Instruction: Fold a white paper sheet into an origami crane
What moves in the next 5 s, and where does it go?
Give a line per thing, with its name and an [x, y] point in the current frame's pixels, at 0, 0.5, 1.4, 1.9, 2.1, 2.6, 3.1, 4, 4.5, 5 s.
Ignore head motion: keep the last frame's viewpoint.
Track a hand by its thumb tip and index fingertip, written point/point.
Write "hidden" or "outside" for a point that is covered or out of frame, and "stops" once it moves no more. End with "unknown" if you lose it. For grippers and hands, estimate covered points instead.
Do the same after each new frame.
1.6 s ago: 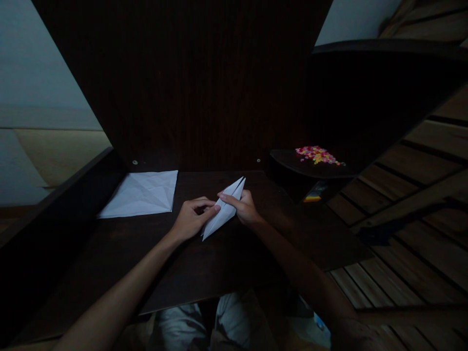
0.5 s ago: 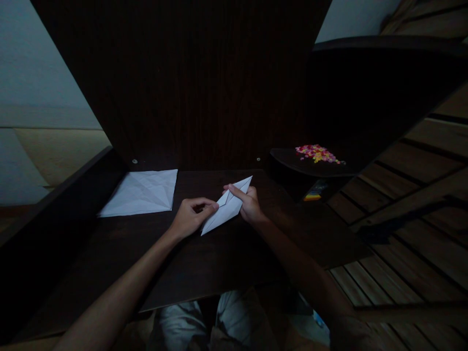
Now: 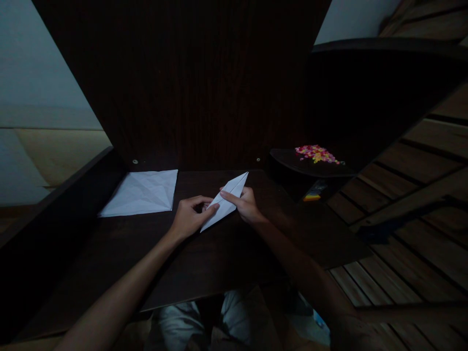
right hand: [221, 194]/[222, 190] [220, 198]/[221, 191] [220, 195]/[219, 195] [225, 190]/[223, 193] [229, 186]/[226, 188] [222, 194]/[223, 191] [222, 193]/[224, 190] [224, 190]/[225, 189] [221, 195]/[221, 193] [223, 189]/[222, 191]

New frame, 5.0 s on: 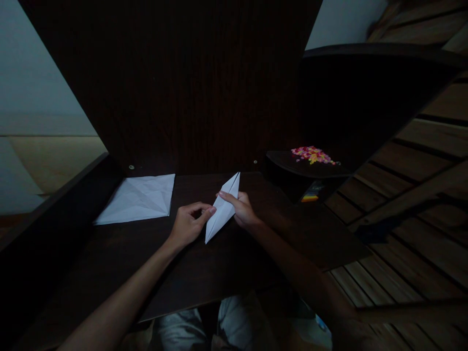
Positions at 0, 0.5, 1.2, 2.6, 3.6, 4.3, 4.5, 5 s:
folded white origami paper: [223, 208] [220, 210] [209, 199] [206, 203] [207, 205] [206, 205] [208, 206] [212, 208]
left hand: [216, 211]/[216, 211] [216, 210]/[217, 209] [205, 198]/[203, 197] [209, 203]/[208, 202] [210, 203]/[210, 201] [212, 203]/[211, 202] [213, 205]/[212, 205] [220, 213]/[218, 207]
right hand: [220, 193]/[219, 195] [216, 199]/[215, 198] [214, 202]/[215, 196] [217, 197]/[214, 203] [219, 199]/[216, 207] [214, 201]/[215, 207] stops

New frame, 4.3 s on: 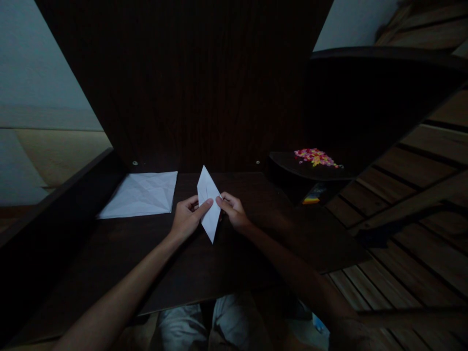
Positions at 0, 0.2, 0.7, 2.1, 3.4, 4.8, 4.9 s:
folded white origami paper: [208, 204] [211, 205] [214, 206] [218, 209] [205, 195] [196, 186] [195, 187]
left hand: [215, 201]/[213, 201] [215, 203]/[214, 204] [222, 212]/[220, 206] [223, 221]/[224, 208] [197, 202]/[207, 189] [203, 198]/[197, 184] [203, 197]/[197, 185]
right hand: [217, 200]/[217, 206] [214, 202]/[215, 206] [214, 202]/[213, 206] [224, 192]/[225, 206] [213, 206]/[216, 209] [205, 214]/[207, 219] [205, 216]/[207, 221]

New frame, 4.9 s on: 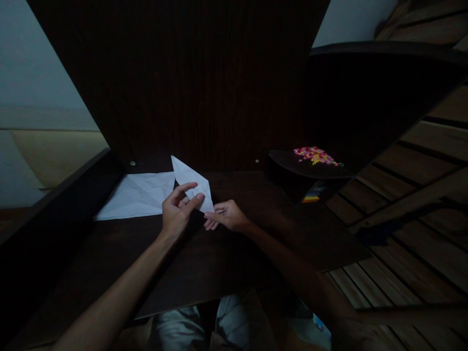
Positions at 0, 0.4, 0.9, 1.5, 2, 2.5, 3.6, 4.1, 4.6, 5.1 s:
folded white origami paper: [194, 187] [195, 189] [196, 191] [197, 192] [199, 197] [200, 202] [210, 193] [215, 194] [217, 202] [218, 207]
left hand: [202, 197]/[196, 185] [204, 198]/[196, 191] [204, 198]/[196, 196] [204, 197]/[197, 197] [205, 197]/[204, 192] [205, 200]/[205, 187] [207, 199]/[208, 194] [216, 206]/[215, 192] [216, 205]/[218, 205] [219, 205]/[224, 208]
right hand: [205, 216]/[207, 221] [204, 213]/[202, 218] [205, 213]/[207, 219] [208, 208]/[205, 215] [209, 208]/[209, 217] [209, 208]/[210, 215] [214, 204]/[217, 197] [214, 200]/[220, 201] [216, 197]/[217, 193] [218, 196]/[219, 197]

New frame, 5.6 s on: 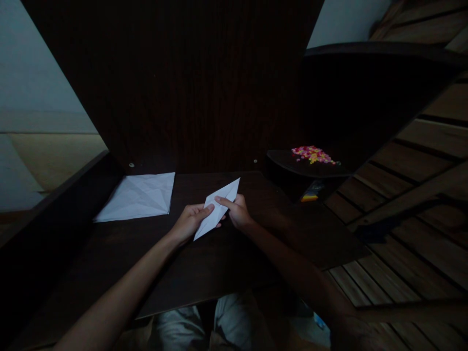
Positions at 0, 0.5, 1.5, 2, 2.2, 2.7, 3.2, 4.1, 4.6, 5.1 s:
folded white origami paper: [217, 208] [217, 209] [219, 205] [220, 207] [220, 208] [225, 206] stops
left hand: [218, 206]/[223, 211] [211, 199]/[220, 204] [218, 208]/[221, 208] [217, 207]/[222, 210] [219, 209]/[224, 212] [221, 213]/[225, 212] [221, 214]/[225, 214] [224, 215]/[228, 220] [221, 214]/[226, 220] [220, 212]/[221, 216]
right hand: [216, 198]/[218, 199] [216, 201]/[217, 200] [214, 200]/[211, 200] [219, 194]/[214, 198] [221, 192]/[216, 195] [225, 189]/[221, 192] [227, 187]/[224, 191] [228, 185]/[227, 190] [228, 186]/[226, 190] [231, 187]/[227, 189]

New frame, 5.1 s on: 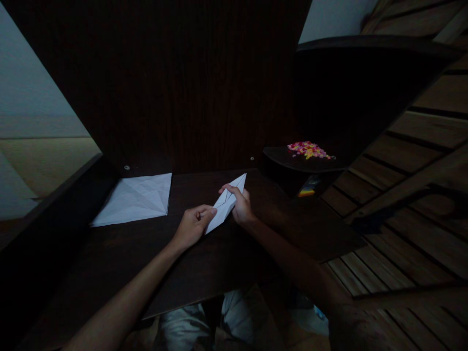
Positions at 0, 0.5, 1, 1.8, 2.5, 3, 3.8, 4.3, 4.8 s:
folded white origami paper: [225, 204] [220, 210] [206, 200] [207, 205] [208, 205] [207, 201] stops
left hand: [218, 211]/[219, 215] [218, 211]/[219, 211] [203, 199]/[207, 198] [208, 207]/[205, 211] [205, 202]/[205, 204] [207, 206]/[205, 201] [206, 212]/[205, 192] [204, 206]/[204, 193] [203, 202]/[200, 199]
right hand: [228, 186]/[225, 188] [217, 192]/[215, 194] [209, 202]/[211, 197] [209, 202]/[213, 198] [211, 199]/[212, 201] [211, 200]/[214, 193] [212, 205]/[209, 193] [212, 202]/[210, 195] [210, 204]/[214, 198]

